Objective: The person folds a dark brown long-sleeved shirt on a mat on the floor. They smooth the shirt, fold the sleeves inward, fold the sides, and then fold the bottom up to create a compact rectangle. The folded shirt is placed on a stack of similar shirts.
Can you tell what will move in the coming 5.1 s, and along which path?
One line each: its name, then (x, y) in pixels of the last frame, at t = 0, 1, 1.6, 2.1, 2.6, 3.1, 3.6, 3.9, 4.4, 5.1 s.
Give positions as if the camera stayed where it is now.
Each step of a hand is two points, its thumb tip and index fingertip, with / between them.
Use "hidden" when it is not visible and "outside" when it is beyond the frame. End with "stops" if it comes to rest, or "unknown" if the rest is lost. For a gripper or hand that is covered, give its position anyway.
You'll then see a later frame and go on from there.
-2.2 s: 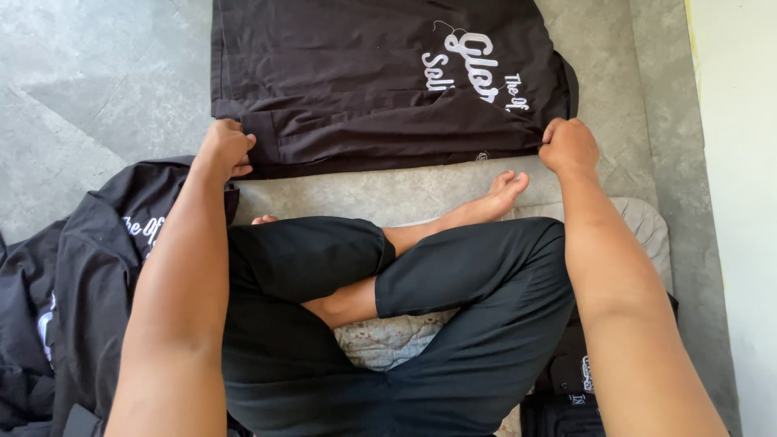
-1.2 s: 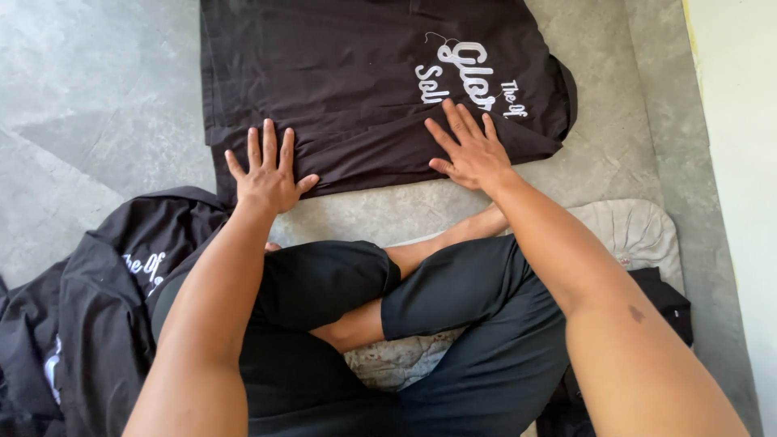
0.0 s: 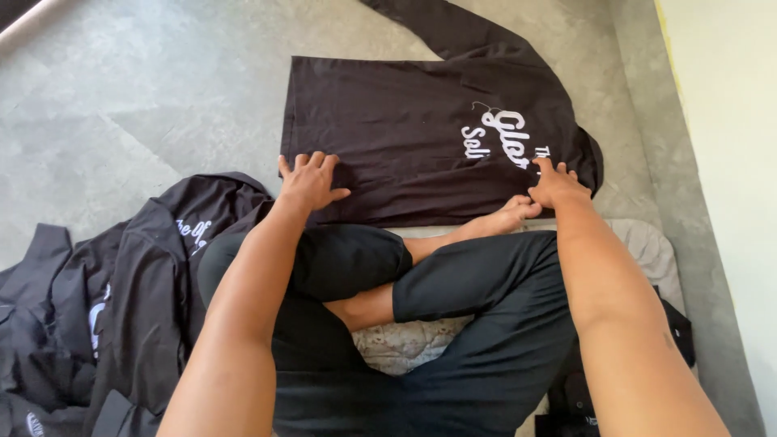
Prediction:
dark brown long-sleeved shirt with white lettering: (431, 136) (430, 137) (426, 132) (425, 128) (429, 124) (430, 153) (434, 157) (434, 160) stops
left hand: (348, 193)/(335, 161) (334, 145)/(318, 121) (297, 84)/(278, 60) (295, 51)/(293, 47) (286, 48)/(289, 46) (278, 127)/(281, 124) (287, 162)/(286, 157) (282, 164)/(280, 155) (296, 148)/(282, 155) (284, 157)/(269, 145)
right hand: (530, 189)/(536, 161) (540, 128)/(574, 120) (567, 85)/(568, 75) (535, 56)/(540, 60) (565, 52)/(562, 38) (571, 129)/(565, 116) (521, 121)/(551, 103) (535, 132)/(534, 120) (513, 122)/(541, 107) (525, 154)/(518, 153)

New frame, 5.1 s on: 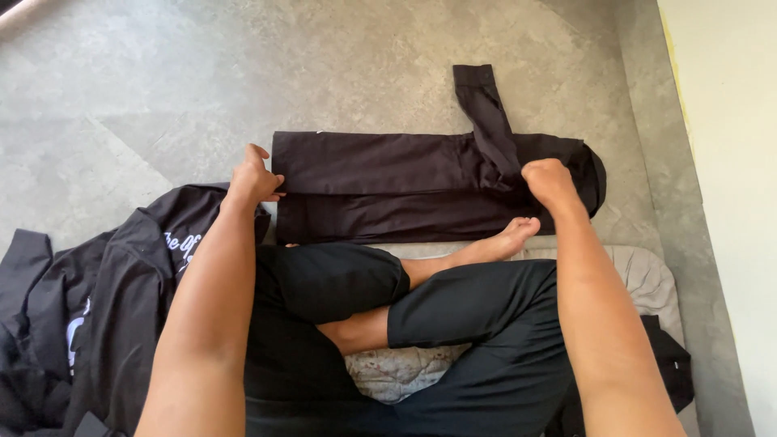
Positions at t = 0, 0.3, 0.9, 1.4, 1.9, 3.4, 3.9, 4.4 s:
left hand: (279, 174)/(264, 161) (283, 176)/(264, 160) (285, 176)/(268, 152) (300, 177)/(295, 158) (290, 180)/(294, 159) (338, 181)/(322, 133) (335, 190)/(309, 137) (336, 189)/(310, 137)
right hand: (528, 180)/(520, 177) (482, 165)/(502, 133) (468, 217)/(445, 206) (421, 203)/(420, 170) (492, 159)/(505, 152) (450, 184)/(464, 144) (474, 167)/(502, 141) (521, 156)/(549, 145)

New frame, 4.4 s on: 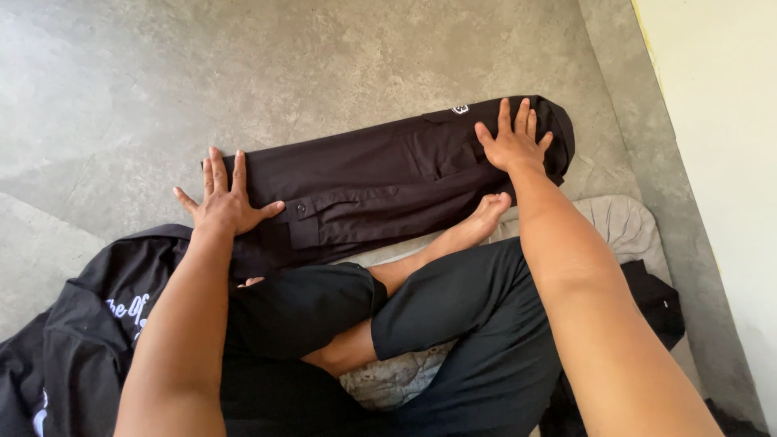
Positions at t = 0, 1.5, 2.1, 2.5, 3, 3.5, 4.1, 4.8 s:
dark brown long-sleeved shirt with white lettering: (388, 182) (387, 186) (389, 179) (386, 183) (384, 184) (395, 184) (396, 179) (425, 139)
left hand: (284, 206)/(240, 153) (278, 196)/(263, 179) (292, 197)/(282, 185) (233, 185)/(216, 180) (239, 196)/(208, 175) (258, 201)/(225, 170) (252, 179)/(221, 161) (272, 171)/(248, 139)
right hand: (478, 124)/(506, 103) (481, 153)/(482, 134) (498, 155)/(502, 149) (466, 136)/(484, 99) (422, 160)/(442, 116) (447, 137)/(470, 100) (454, 138)/(499, 103) (432, 133)/(447, 70)

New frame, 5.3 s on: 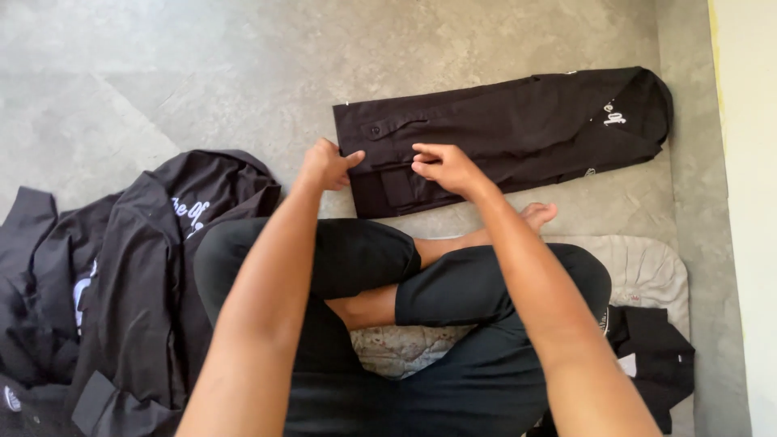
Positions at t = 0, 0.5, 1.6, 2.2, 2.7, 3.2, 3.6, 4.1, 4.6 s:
left hand: (361, 151)/(334, 152) (367, 162)/(338, 152) (374, 148)/(345, 153) (367, 156)/(350, 124) (376, 140)/(363, 110) (407, 159)/(393, 123) (391, 151)/(379, 129) (402, 191)/(389, 179) (406, 189)/(392, 172)
right hand: (416, 168)/(415, 145) (392, 176)/(396, 153) (385, 173)/(388, 151) (399, 168)/(401, 146) (388, 156)/(390, 135) (404, 141)/(405, 136) (399, 155)/(404, 139) (410, 148)/(418, 128) (410, 154)/(432, 111)

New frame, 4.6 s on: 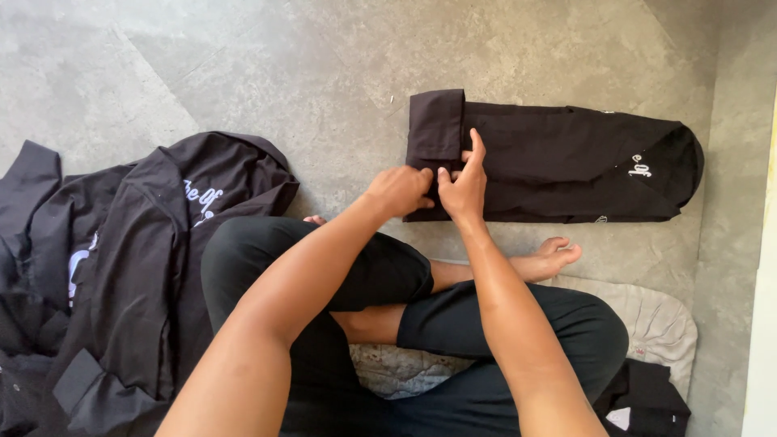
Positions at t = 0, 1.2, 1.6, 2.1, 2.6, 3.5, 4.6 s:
left hand: (432, 206)/(420, 186) (428, 159)/(422, 150) (430, 152)/(425, 149) (424, 166)/(422, 159) (429, 160)/(432, 155) (433, 164)/(435, 146) (469, 156)/(460, 114)
right hand: (443, 171)/(475, 131) (442, 175)/(470, 136) (448, 169)/(469, 141) (441, 168)/(449, 136) (447, 157)/(443, 148) (447, 165)/(453, 149) (402, 185)/(431, 150)

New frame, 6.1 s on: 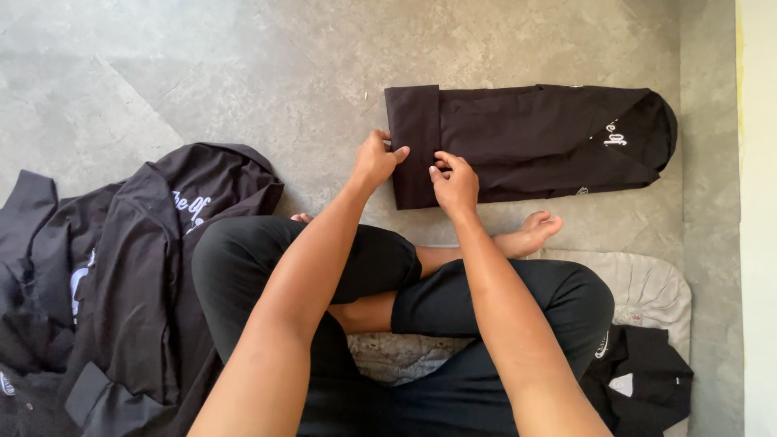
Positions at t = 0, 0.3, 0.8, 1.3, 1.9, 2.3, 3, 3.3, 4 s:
dark brown long-sleeved shirt with white lettering: (528, 142) (502, 145) (496, 143) (503, 147) (481, 151) (485, 148) (461, 148) (472, 152) (449, 153)
left hand: (406, 149)/(388, 139) (375, 143)/(367, 125) (403, 134)/(390, 112) (408, 131)/(401, 119) (366, 127)/(378, 126) (380, 125)/(380, 126) (379, 108)/(361, 120) (390, 121)/(382, 126) (384, 99)/(399, 126)
right hand: (432, 170)/(435, 156) (408, 171)/(408, 153) (422, 139)/(406, 138) (440, 154)/(444, 157) (415, 154)/(417, 145) (457, 142)/(457, 134) (453, 136)/(453, 133) (483, 147)/(486, 145) (448, 146)/(444, 143)

